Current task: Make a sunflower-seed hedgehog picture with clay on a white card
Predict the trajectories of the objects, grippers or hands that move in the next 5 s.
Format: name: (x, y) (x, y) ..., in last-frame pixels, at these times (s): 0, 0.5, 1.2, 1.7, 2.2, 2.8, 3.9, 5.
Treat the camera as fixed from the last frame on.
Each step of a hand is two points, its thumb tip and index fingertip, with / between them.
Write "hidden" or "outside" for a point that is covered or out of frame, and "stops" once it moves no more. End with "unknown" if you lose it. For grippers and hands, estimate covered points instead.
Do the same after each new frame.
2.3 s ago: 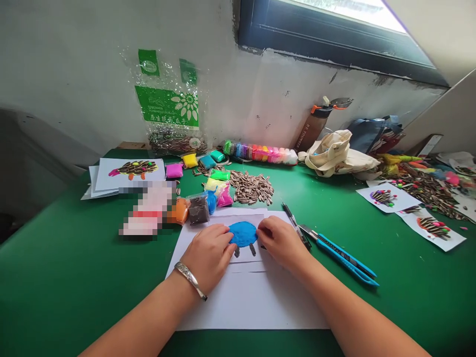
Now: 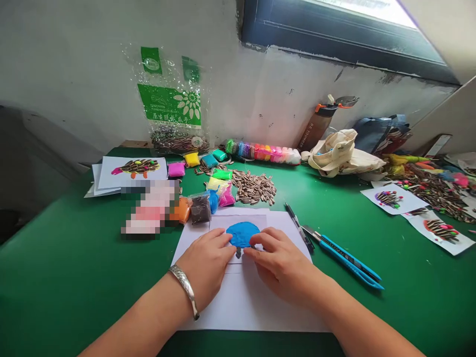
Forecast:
small strip of dark clay: hidden hidden hidden (268, 251) (258, 256) (255, 252) hidden hidden
left hand: (223, 256)/(237, 256) (228, 260)/(237, 258) (229, 263)/(234, 265) (225, 257)/(234, 247) stops
right hand: (263, 260)/(244, 256) (261, 261)/(241, 253) (256, 264)/(239, 258) (272, 251)/(268, 256) (265, 255)/(263, 262) (262, 254)/(259, 259) (245, 255)/(239, 260) (249, 254)/(245, 262)

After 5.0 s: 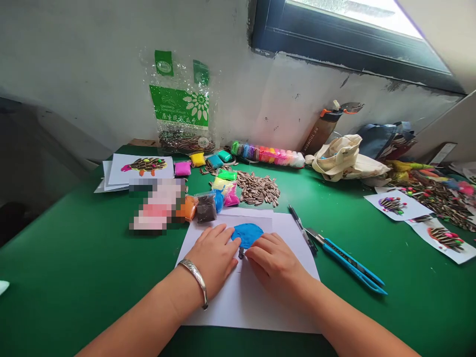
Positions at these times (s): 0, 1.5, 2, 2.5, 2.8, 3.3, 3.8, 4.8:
small strip of dark clay: hidden (264, 228) (262, 236) (267, 233) (274, 222) (271, 227) (280, 233) (280, 233)
left hand: (234, 257)/(241, 245) (239, 262)/(244, 256) (240, 258)/(244, 249) (232, 247)/(238, 239) (233, 253)/(233, 254) (230, 255)/(232, 255) (228, 262)/(224, 270) (229, 264)/(225, 269)
right hand: (254, 253)/(250, 261) (271, 230)/(266, 231) (269, 236)/(262, 239) (274, 234)/(266, 237) (280, 222)/(275, 224) (277, 227)/(273, 231) (250, 254)/(236, 256) (252, 255)/(237, 256)

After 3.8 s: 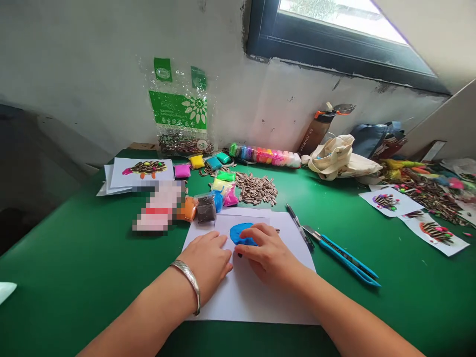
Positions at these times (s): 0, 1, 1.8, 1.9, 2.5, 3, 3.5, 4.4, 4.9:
bag of orange clay: (187, 209) (187, 209) (187, 209) (187, 209) (187, 209) (187, 209) (187, 209) (200, 211) (209, 211)
left hand: (229, 260)/(224, 267) (229, 262)/(225, 267) (230, 263)/(225, 267) (229, 263)/(225, 268) (230, 262)/(223, 270) (233, 255)/(227, 266) (216, 223)/(215, 234) (178, 201)/(179, 215) (219, 212)/(216, 205)
right hand: (250, 251)/(235, 253) (251, 252)/(237, 254) (257, 250)/(241, 251) (256, 252)/(241, 255) (274, 229)/(259, 221) (246, 209)/(236, 212) (204, 201)/(204, 197) (179, 210)/(177, 199) (216, 211)/(217, 207)

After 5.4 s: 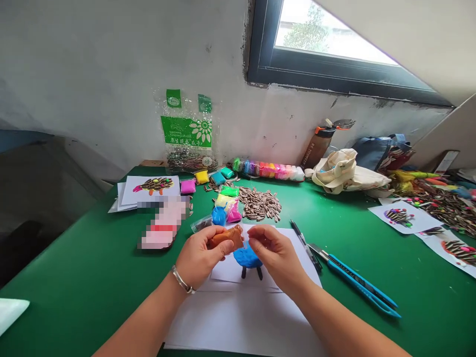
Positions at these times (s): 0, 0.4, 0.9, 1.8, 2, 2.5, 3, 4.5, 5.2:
bag of orange clay: (227, 238) (231, 241) (232, 245) (228, 245) (229, 248) (228, 247) (229, 248) (228, 245) (231, 252)
left hand: (238, 241)/(233, 234) (241, 246)/(237, 240) (245, 245)/(245, 243) (242, 244)/(246, 239) (244, 245)/(247, 247) (244, 243)/(244, 242) (244, 245)/(242, 241) (247, 246)/(241, 236) (252, 258)/(248, 252)
right hand: (250, 239)/(248, 236) (250, 244)/(249, 244) (251, 249)/(252, 255) (249, 252)/(238, 244) (243, 257)/(236, 247) (242, 257)/(236, 250) (244, 259)/(239, 258) (245, 255)/(242, 259) (246, 264)/(239, 271)

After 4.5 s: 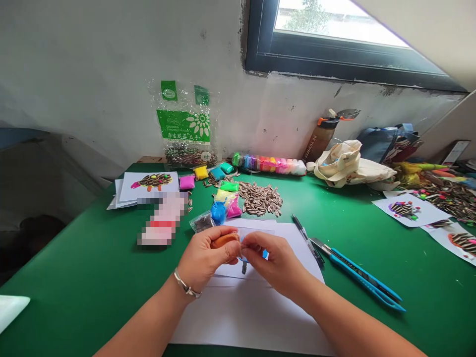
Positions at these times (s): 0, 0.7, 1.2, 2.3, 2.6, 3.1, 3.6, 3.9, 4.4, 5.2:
bag of orange clay: (227, 241) (230, 248) (230, 247) (230, 249) (234, 255) (231, 249) stops
left hand: (245, 242)/(240, 232) (251, 254)/(248, 247) (251, 254)/(247, 251) (248, 251)/(243, 249) (246, 241)/(247, 249) (251, 250)/(246, 250) (252, 251)/(246, 246) (254, 253)/(250, 253) (251, 253)/(249, 252) (251, 251)/(245, 249)
right hand: (244, 251)/(241, 255) (245, 260)/(238, 267) (250, 257)/(245, 269) (250, 252)/(247, 264) (249, 246)/(247, 257) (252, 254)/(245, 264) (253, 255)/(250, 262) (252, 258)/(246, 268) (256, 260)/(247, 270) (247, 258)/(242, 264)

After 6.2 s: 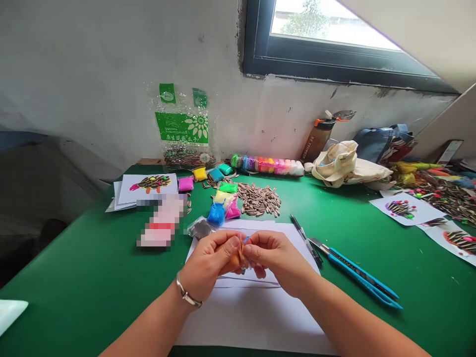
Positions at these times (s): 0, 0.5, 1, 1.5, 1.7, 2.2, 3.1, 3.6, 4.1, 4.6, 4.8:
bag of orange clay: (236, 257) (244, 236) (239, 240) (239, 241) (240, 246) (233, 257) (219, 242) (219, 234) (217, 228) (210, 224) (210, 224)
white card with blue clay hedgehog body: (249, 275) (249, 275) (249, 275) (249, 275) (249, 275) (249, 275) (249, 275) (249, 275) (249, 275) (249, 275) (248, 251)
left hand: (245, 240)/(247, 241) (250, 255)/(247, 246) (246, 253)/(248, 260) (245, 251)/(244, 247) (246, 260)/(242, 223) (253, 262)/(248, 262) (226, 227)/(229, 233) (226, 231)/(222, 212) (222, 228)/(218, 210) (235, 247)/(241, 240) (232, 247)/(238, 239)
right hand: (243, 247)/(246, 258) (252, 234)/(254, 248) (242, 243)/(246, 256) (245, 242)/(251, 255) (248, 241)/(253, 253) (249, 254)/(253, 265) (256, 236)/(248, 235) (257, 230)/(260, 243) (255, 230)/(252, 237) (260, 224)/(256, 224) (273, 225)/(264, 226)

